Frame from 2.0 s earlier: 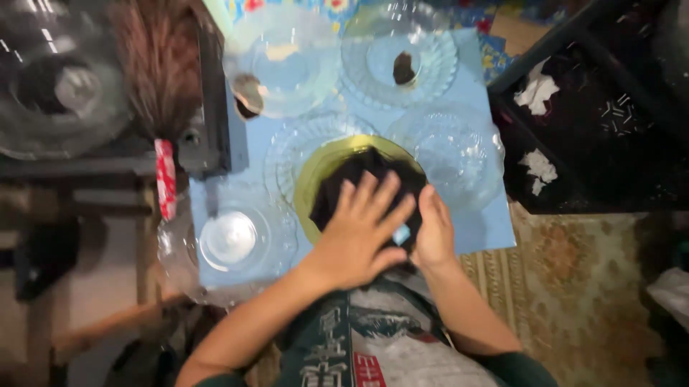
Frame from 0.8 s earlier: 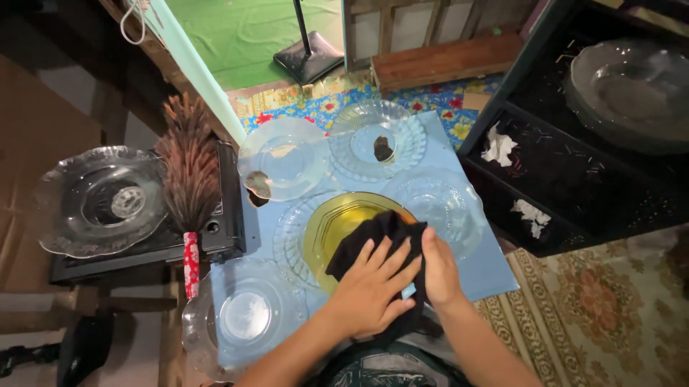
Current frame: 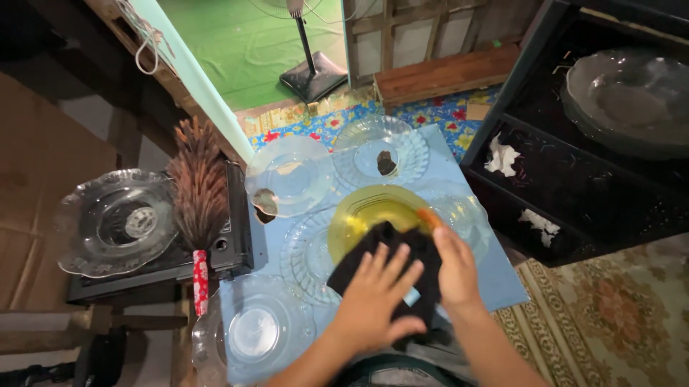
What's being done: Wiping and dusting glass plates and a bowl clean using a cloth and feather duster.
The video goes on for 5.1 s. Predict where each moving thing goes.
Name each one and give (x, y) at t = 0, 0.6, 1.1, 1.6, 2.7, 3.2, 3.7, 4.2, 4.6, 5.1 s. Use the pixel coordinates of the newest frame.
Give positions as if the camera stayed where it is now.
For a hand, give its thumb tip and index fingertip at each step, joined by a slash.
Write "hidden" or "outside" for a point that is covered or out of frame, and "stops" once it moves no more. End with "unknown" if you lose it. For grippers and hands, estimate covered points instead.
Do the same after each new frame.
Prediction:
amber glass plate: (385, 239) (379, 253) (388, 233) (379, 250) (372, 263) (381, 266) (389, 269) (389, 252) (395, 238) (381, 252)
black cloth: (390, 274) (343, 276) (336, 259) (385, 263) (383, 273) (380, 262) (363, 242) (370, 267) (385, 273) (390, 263)
left hand: (418, 315)/(412, 257) (344, 283)/(347, 268) (353, 300)/(338, 239) (415, 320)/(410, 261) (404, 298)/(399, 257) (388, 281)/(387, 244) (375, 264)/(371, 229) (382, 296)/(378, 260) (389, 308)/(394, 271) (406, 295)/(411, 255)
right hand: (441, 229)/(421, 213) (430, 258)/(419, 230) (439, 246)/(415, 241) (439, 249)/(403, 242) (446, 262)/(399, 249) (446, 271)/(396, 258) (461, 273)/(403, 275) (466, 255)/(422, 264) (472, 239)/(433, 238) (459, 261)/(414, 245)

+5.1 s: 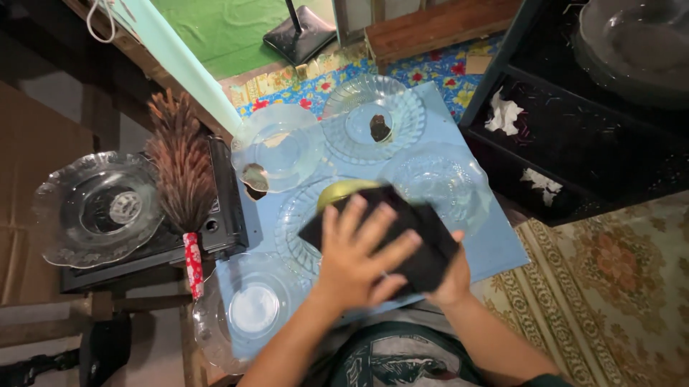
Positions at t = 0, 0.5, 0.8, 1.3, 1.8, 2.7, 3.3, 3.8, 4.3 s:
amber glass plate: (377, 226) (385, 240) (386, 243) (386, 248) (385, 252) (371, 222) (369, 216) (366, 210) (362, 226)
black cloth: (385, 239) (366, 229) (360, 221) (378, 238) (407, 253) (410, 203) (380, 225) (385, 224) (379, 228)
left hand: (404, 271)/(407, 230) (395, 259)/(390, 221) (381, 248)/(373, 206) (399, 267)/(389, 219) (346, 252)/(337, 206) (331, 259)/(361, 225) (352, 269)/(382, 249) (342, 264)/(367, 237) (406, 325)/(373, 263)
right hand: (459, 231)/(412, 216) (466, 250)/(399, 243) (469, 254)/(400, 251) (442, 276)/(403, 225) (434, 256)/(430, 213) (395, 252)/(407, 205) (372, 281)/(363, 242) (377, 272)/(380, 234) (465, 252)/(422, 205)

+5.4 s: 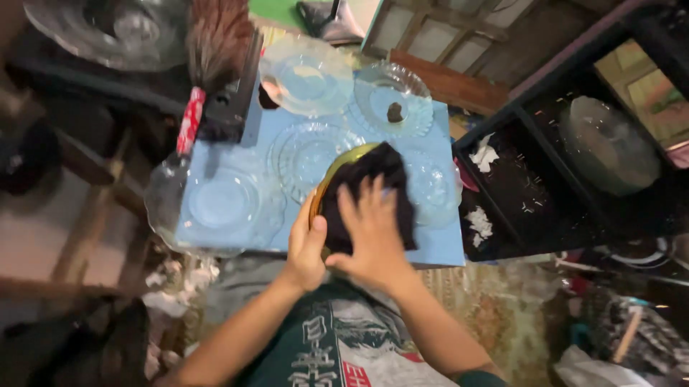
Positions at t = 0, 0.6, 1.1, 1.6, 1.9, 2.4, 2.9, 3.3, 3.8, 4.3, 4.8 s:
amber glass plate: (355, 199) (372, 206) (381, 189) (391, 175) (385, 169) (385, 166) (384, 156) (384, 157) (373, 143) (383, 144) (389, 136)
black cloth: (371, 199) (368, 204) (373, 192) (383, 177) (395, 175) (409, 168) (402, 159) (402, 136) (377, 133) (386, 141) (381, 144)
left hand: (318, 215)/(334, 183) (335, 221)/(333, 183) (340, 208)/(337, 170) (342, 182)/(352, 159) (358, 174)/(359, 144) (353, 166)/(361, 147) (355, 159)/(356, 131) (362, 163)/(357, 129) (350, 150)/(345, 116) (364, 155)/(353, 117) (361, 151)/(354, 112)
right hand: (327, 258)/(356, 183) (332, 250)/(341, 202) (330, 240)/(344, 188) (338, 230)/(343, 183) (357, 207)/(376, 157) (367, 208)/(384, 158) (361, 183)/(383, 140) (359, 170)/(382, 130) (344, 174)/(361, 137) (351, 173)/(372, 134) (348, 182)/(367, 141)

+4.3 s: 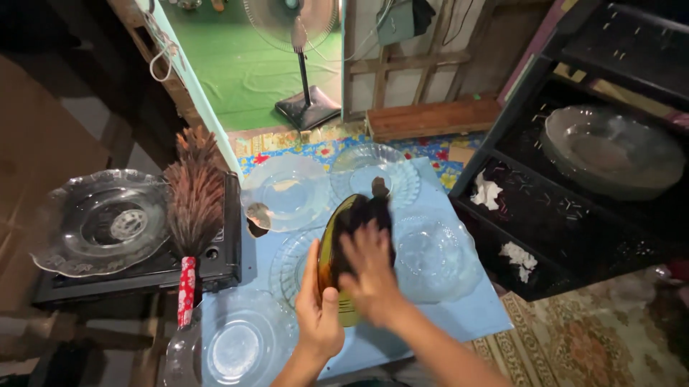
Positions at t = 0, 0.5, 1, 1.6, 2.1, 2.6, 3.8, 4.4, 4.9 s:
amber glass plate: (351, 260) (353, 253) (370, 256) (366, 261) (344, 258) (351, 262) (357, 273) (359, 280) (362, 267)
black cloth: (364, 236) (359, 245) (358, 253) (362, 230) (363, 240) (353, 254) (355, 236) (374, 234) (368, 261)
left hand: (333, 285)/(317, 241) (327, 286)/(315, 239) (324, 292)/(320, 243) (335, 287)/(326, 238) (312, 290)/(306, 245) (324, 293)/(314, 248) (330, 287)/(319, 247) (335, 290)/(329, 248) (328, 285)/(325, 243)
right hand: (343, 279)/(348, 236) (341, 293)/(344, 248) (336, 312)/(336, 263) (334, 287)/(338, 244) (337, 290)/(343, 242) (333, 304)/(338, 256) (334, 290)/(341, 237) (336, 288)/(356, 230) (338, 328)/(349, 252)

